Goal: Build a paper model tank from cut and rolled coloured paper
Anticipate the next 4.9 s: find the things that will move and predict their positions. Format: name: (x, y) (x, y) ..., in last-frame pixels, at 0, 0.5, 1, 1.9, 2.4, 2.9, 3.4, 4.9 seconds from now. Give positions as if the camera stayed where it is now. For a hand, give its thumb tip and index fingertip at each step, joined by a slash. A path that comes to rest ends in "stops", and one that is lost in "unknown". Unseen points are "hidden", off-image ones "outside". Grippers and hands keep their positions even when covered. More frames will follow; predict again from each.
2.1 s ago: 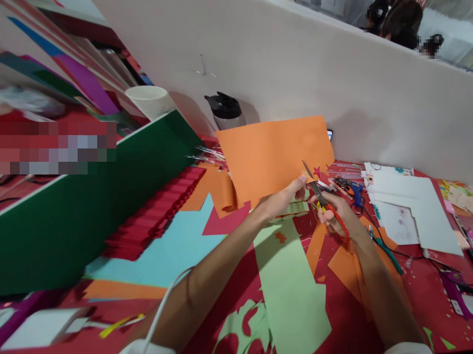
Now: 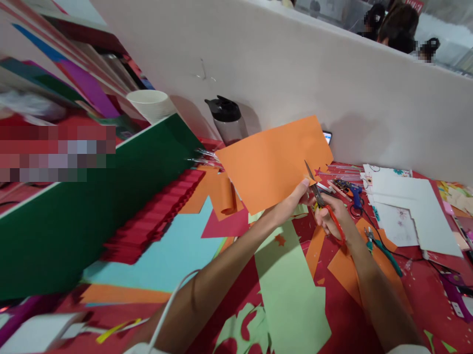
large orange paper sheet: (277, 162) (268, 169) (268, 169) (275, 164) (286, 167) (286, 168) (288, 167) (296, 153)
left hand: (311, 175)/(303, 201) (312, 177)/(298, 203) (313, 177)/(301, 206) (308, 178)/(295, 201) (306, 176)/(295, 199) (308, 178)/(293, 201) (312, 187)/(293, 201) (306, 174)/(297, 163)

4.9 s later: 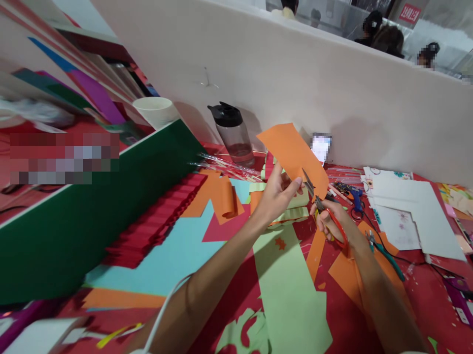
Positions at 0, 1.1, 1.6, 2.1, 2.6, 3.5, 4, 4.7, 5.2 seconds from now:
large orange paper sheet: (296, 156) (319, 164) (319, 184) (318, 177) (317, 182) (320, 182) (320, 178) stops
scissors with red and yellow handles: (320, 205) hidden (330, 214) (324, 211) (323, 209) (320, 206) stops
left hand: (306, 177)/(297, 166) (303, 174)/(295, 178) (304, 175)/(297, 177) (304, 175)/(294, 175) (306, 176)/(297, 174) (305, 176)/(306, 175) (304, 176)/(304, 167) stops

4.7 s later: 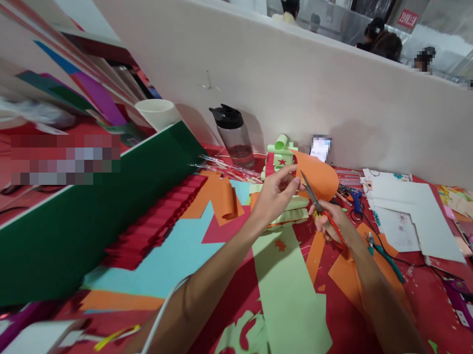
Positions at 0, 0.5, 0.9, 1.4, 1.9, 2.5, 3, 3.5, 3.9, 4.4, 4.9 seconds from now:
large orange paper sheet: (319, 177) (320, 179) (320, 180) (320, 179) (319, 180) (316, 173) (299, 167) (297, 169) (297, 171) (298, 169) (308, 166)
left hand: (302, 179)/(306, 170) (303, 178)/(305, 169) (302, 178)/(304, 170) (304, 177)/(302, 165) (304, 177)/(301, 166) (311, 182)/(302, 180) (314, 188)/(306, 194) (310, 186)/(305, 195) (312, 190)/(304, 198) (311, 190)/(305, 196) (311, 185)/(306, 193)

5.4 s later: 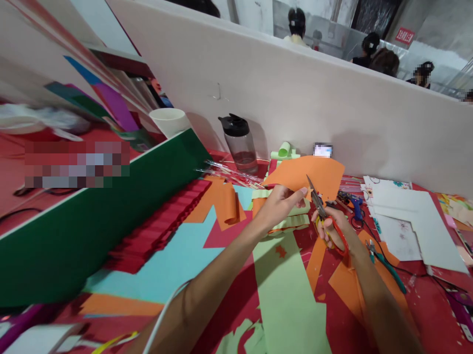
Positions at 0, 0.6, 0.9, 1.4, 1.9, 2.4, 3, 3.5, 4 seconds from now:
large orange paper sheet: (309, 174) (311, 177) (310, 175) (312, 181) (316, 188) (321, 196) (318, 199) (328, 183) (330, 192)
scissors with red and yellow handles: (322, 211) (323, 212) (323, 212) (333, 224) (356, 231) (351, 230) (339, 228) (331, 216) (326, 212)
left hand: (311, 189)/(305, 197) (310, 189)/(305, 196) (310, 185)/(299, 181) (312, 190)/(304, 180) unknown
right hand: (323, 219)/(312, 221) (322, 219)/(314, 223) (322, 217)/(315, 223) (332, 225)/(322, 230) (362, 239)/(347, 243) (358, 237)/(341, 239) (349, 231)/(328, 239) (348, 223)/(318, 225) (322, 220)/(315, 221)

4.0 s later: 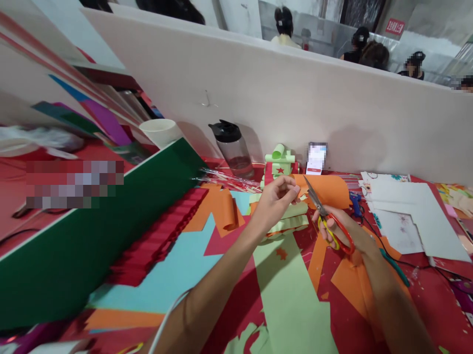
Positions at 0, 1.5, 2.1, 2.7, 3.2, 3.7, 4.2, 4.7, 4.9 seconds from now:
large orange paper sheet: (325, 191) (325, 185) (326, 186) (323, 187) (321, 191) (316, 195) (323, 189) stops
left hand: (304, 186)/(296, 188) (303, 188)/(300, 178) (303, 192)/(296, 185) stops
right hand: (319, 220)/(313, 220) (319, 223)/(318, 225) (320, 230)/(320, 226) stops

